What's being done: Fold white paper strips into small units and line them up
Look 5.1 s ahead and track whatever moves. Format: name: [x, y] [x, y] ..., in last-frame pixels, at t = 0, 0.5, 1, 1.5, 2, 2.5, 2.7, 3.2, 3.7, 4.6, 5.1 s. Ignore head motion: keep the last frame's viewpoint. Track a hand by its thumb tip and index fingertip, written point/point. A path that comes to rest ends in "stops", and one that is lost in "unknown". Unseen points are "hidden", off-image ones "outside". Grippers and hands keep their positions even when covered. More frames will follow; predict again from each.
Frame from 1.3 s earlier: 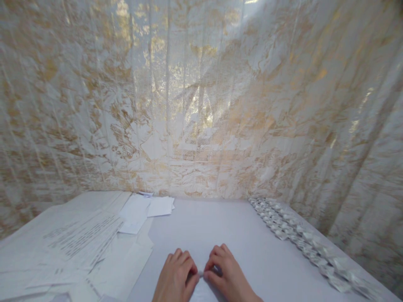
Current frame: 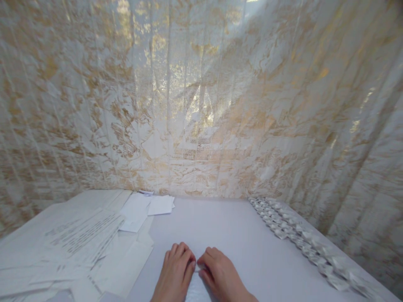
small folded white paper unit: [198, 268] [199, 267] [203, 262] [202, 261] [203, 262] [206, 264] [208, 262] [203, 257] [204, 259] [204, 256] [204, 262]
left hand: [193, 262]/[196, 270] [195, 273]/[200, 268] [204, 260]/[203, 258] [204, 258]/[196, 249] [206, 264]/[199, 276] [209, 271]/[203, 276] [204, 270]/[206, 264] [201, 259]/[200, 256] [205, 255]/[200, 264] [204, 253]/[197, 261] [203, 254]/[201, 269]
right hand: [206, 276]/[198, 270] [208, 270]/[200, 267] [206, 264]/[201, 260] [203, 258]/[203, 258] [203, 260]/[204, 265] [205, 254]/[208, 264] [208, 249]/[204, 257] [205, 261]/[203, 257] [204, 256]/[205, 262] [201, 261]/[207, 261] [213, 266]/[206, 267]

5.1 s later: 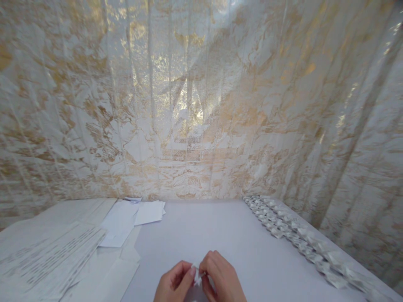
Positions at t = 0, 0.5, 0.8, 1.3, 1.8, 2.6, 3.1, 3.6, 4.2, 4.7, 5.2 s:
small folded white paper unit: [197, 275] [195, 276] [194, 280] [197, 278] [197, 276] [196, 277] [194, 262] [193, 262] [196, 267] [197, 269] [197, 272]
left hand: [195, 266]/[194, 283] [196, 263]/[195, 281] [197, 276]/[193, 289] [202, 281]/[197, 288] [200, 275]/[197, 290] [197, 275]/[194, 284] [190, 258]/[190, 265] [188, 255]/[191, 263] [197, 271]/[192, 275] [195, 266]/[194, 279] [197, 270]/[195, 286]
right hand: [207, 278]/[199, 280] [198, 277]/[197, 281] [195, 287]/[197, 291] [197, 278]/[198, 267] [198, 274]/[200, 272] [200, 276]/[197, 280] [201, 260]/[203, 265] [198, 262]/[200, 272] [200, 265]/[202, 272] [195, 276]/[199, 274] [196, 275]/[200, 277]

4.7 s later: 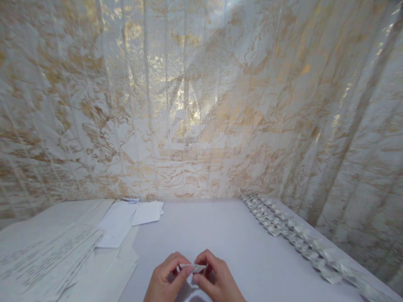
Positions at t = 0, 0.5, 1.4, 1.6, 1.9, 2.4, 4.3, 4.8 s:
small folded white paper unit: [194, 268] [194, 271] [196, 268] [194, 272] [194, 273] [193, 274] [279, 236] [279, 237]
left hand: [192, 265]/[191, 278] [194, 269]/[192, 284] [189, 267]/[194, 264] [182, 275]/[188, 269] [181, 282]/[189, 270] [181, 273]/[187, 271] unknown
right hand: [193, 275]/[197, 273] [193, 274]/[197, 276] [201, 267]/[198, 262] [201, 276]/[196, 263] [199, 280]/[195, 263] [199, 281]/[193, 264] [280, 236]/[275, 238] [281, 235]/[270, 229]

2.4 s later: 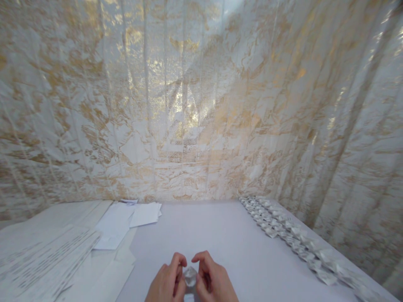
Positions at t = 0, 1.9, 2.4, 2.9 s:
small folded white paper unit: [190, 276] [276, 238] stops
right hand: [196, 283]/[191, 266] [277, 238]/[273, 240] [279, 237]/[267, 230] [221, 275]/[210, 272]

